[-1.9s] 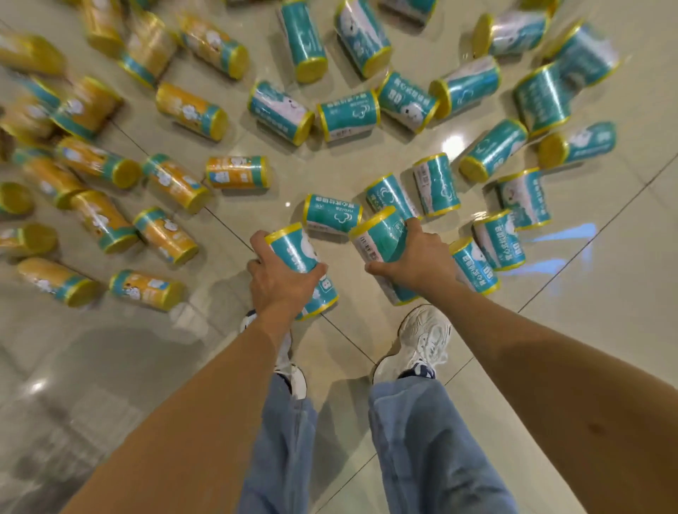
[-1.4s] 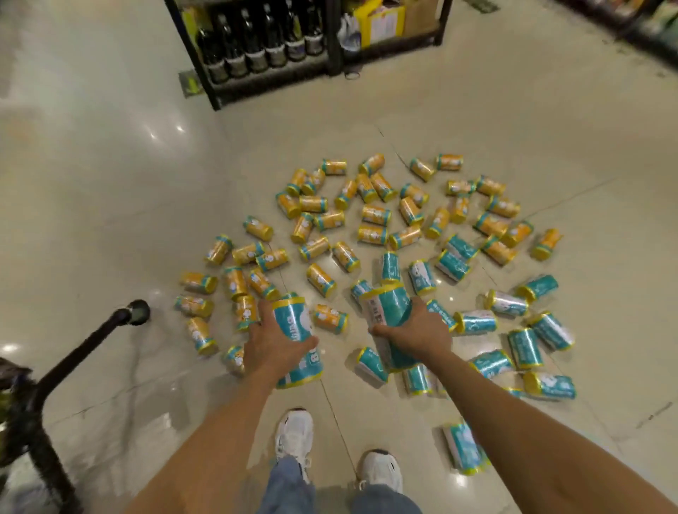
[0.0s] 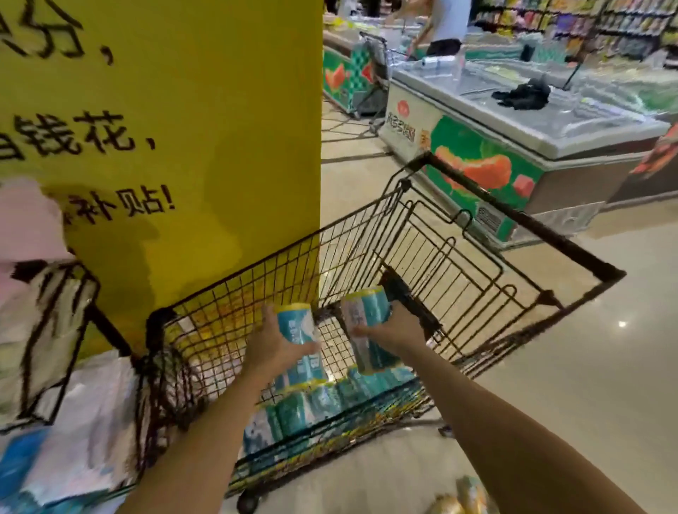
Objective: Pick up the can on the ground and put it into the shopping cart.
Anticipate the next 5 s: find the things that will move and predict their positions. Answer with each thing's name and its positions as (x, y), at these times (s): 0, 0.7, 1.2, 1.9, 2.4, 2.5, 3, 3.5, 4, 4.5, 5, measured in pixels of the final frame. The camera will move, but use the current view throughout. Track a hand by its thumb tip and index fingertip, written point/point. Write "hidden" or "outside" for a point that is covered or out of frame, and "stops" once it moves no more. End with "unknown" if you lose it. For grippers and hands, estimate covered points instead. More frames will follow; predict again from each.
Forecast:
teal can with yellow ends: (298, 347) (293, 368) (305, 376) (306, 376) (318, 368) (318, 368) (318, 368) (318, 368) hidden hidden hidden
teal can with yellow ends: (371, 330) (331, 372) (334, 375) (333, 377) (345, 372) (345, 372) (345, 372) (345, 372) hidden hidden hidden
left hand: (323, 343)/(275, 301) (319, 396)/(287, 379) (327, 407)/(295, 389) (329, 406)/(295, 386) (305, 380)/(283, 363) (298, 361)/(277, 345) (326, 218)/(315, 196) (456, 243)/(461, 197) outside unknown
right hand: (351, 330)/(379, 314) (324, 395)/(343, 382) (325, 398)/(350, 375) (328, 398)/(351, 375) (332, 371)/(348, 357) (332, 350)/(346, 337) (351, 227)/(361, 210) (476, 244)/(502, 221) outside unknown

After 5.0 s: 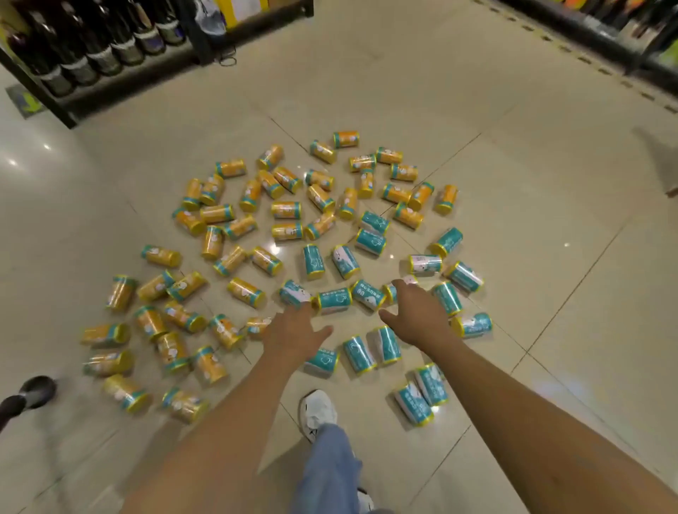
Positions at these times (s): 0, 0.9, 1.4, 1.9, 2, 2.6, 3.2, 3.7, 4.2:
teal can with yellow ends: (321, 360) (321, 355) (321, 353) (317, 348) (311, 339) (153, 170) outside hidden hidden
teal can with yellow ends: (359, 355) (354, 353) (357, 353) (361, 332) (358, 322) (265, 157) outside hidden hidden
left hand: (334, 319)/(307, 300) (325, 349)/(302, 353) (327, 346)/(305, 354) (325, 342)/(297, 343) (320, 333)/(289, 332) (193, 163)/(116, 134) outside unknown
right hand: (379, 306)/(395, 283) (344, 348)/(357, 331) (348, 354)/(360, 335) (348, 333)/(364, 315) (343, 322)/(361, 303) (233, 158)/(274, 120) outside unknown

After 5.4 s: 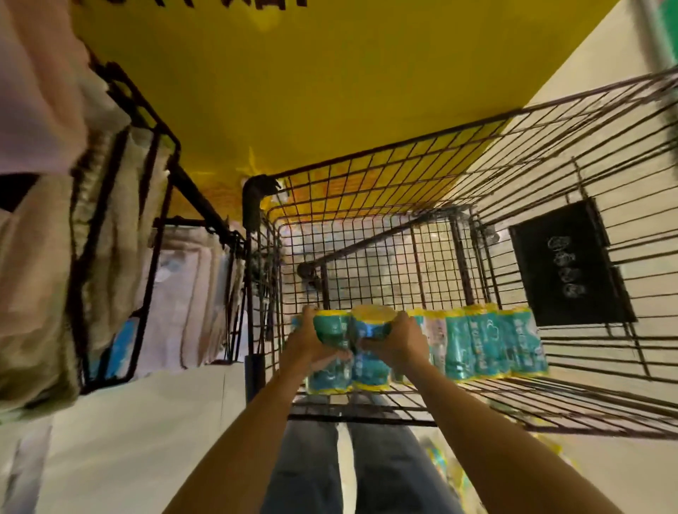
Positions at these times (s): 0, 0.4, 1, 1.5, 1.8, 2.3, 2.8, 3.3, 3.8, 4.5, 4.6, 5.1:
teal can with yellow ends: (329, 351) (327, 355) (328, 350) (354, 366) stops
teal can with yellow ends: (372, 347) (368, 351) (367, 350) (390, 358) stops
left hand: (353, 353)/(315, 309) (347, 361)/(320, 313) (351, 349)/(317, 306) (346, 284)/(329, 241) (432, 203)/(427, 148) outside unknown
right hand: (357, 341)/(389, 325) (353, 344)/(379, 337) (352, 339)/(387, 317) (381, 288)/(404, 268) (456, 224)/(483, 199) outside unknown

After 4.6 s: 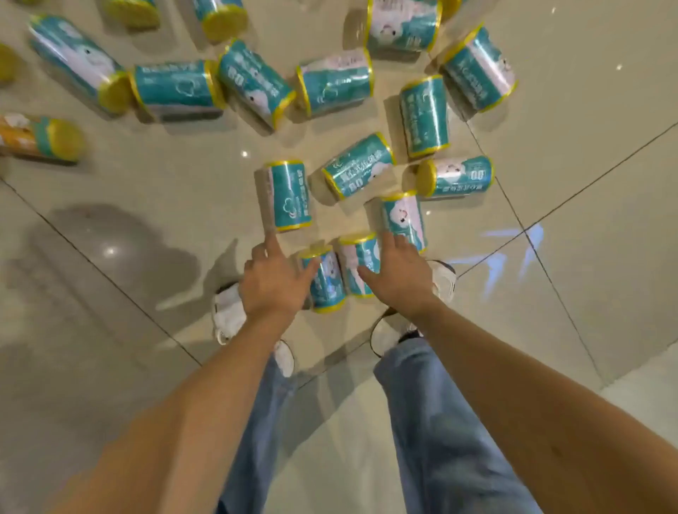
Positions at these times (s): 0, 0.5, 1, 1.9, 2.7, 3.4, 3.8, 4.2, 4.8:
teal can with yellow ends: (360, 265) (360, 265) (379, 252) hidden hidden hidden hidden hidden hidden
left hand: (315, 253)/(264, 224) (341, 271)/(301, 262) (334, 267)/(288, 259) unknown
right hand: (360, 259)/(383, 234) (345, 270)/(373, 242) (358, 253)/(392, 225) unknown

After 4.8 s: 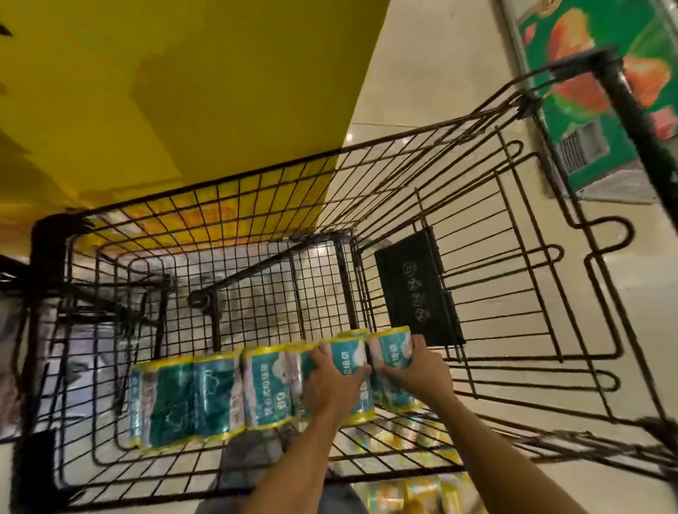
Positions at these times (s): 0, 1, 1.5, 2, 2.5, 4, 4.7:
teal can with yellow ends: (350, 378) (374, 377) (376, 380) (381, 410) (381, 410) hidden hidden
teal can with yellow ends: (395, 368) (413, 371) (413, 371) (426, 404) (426, 404) hidden hidden
left hand: (367, 361)/(324, 351) (394, 366)/(346, 352) (392, 370)/(357, 357) (378, 338)/(358, 285) (563, 450)/(602, 356) outside outside
right hand: (375, 363)/(403, 345) (391, 367)/(420, 347) (405, 370)/(427, 348) (424, 354)/(450, 329) (593, 479)/outside unknown

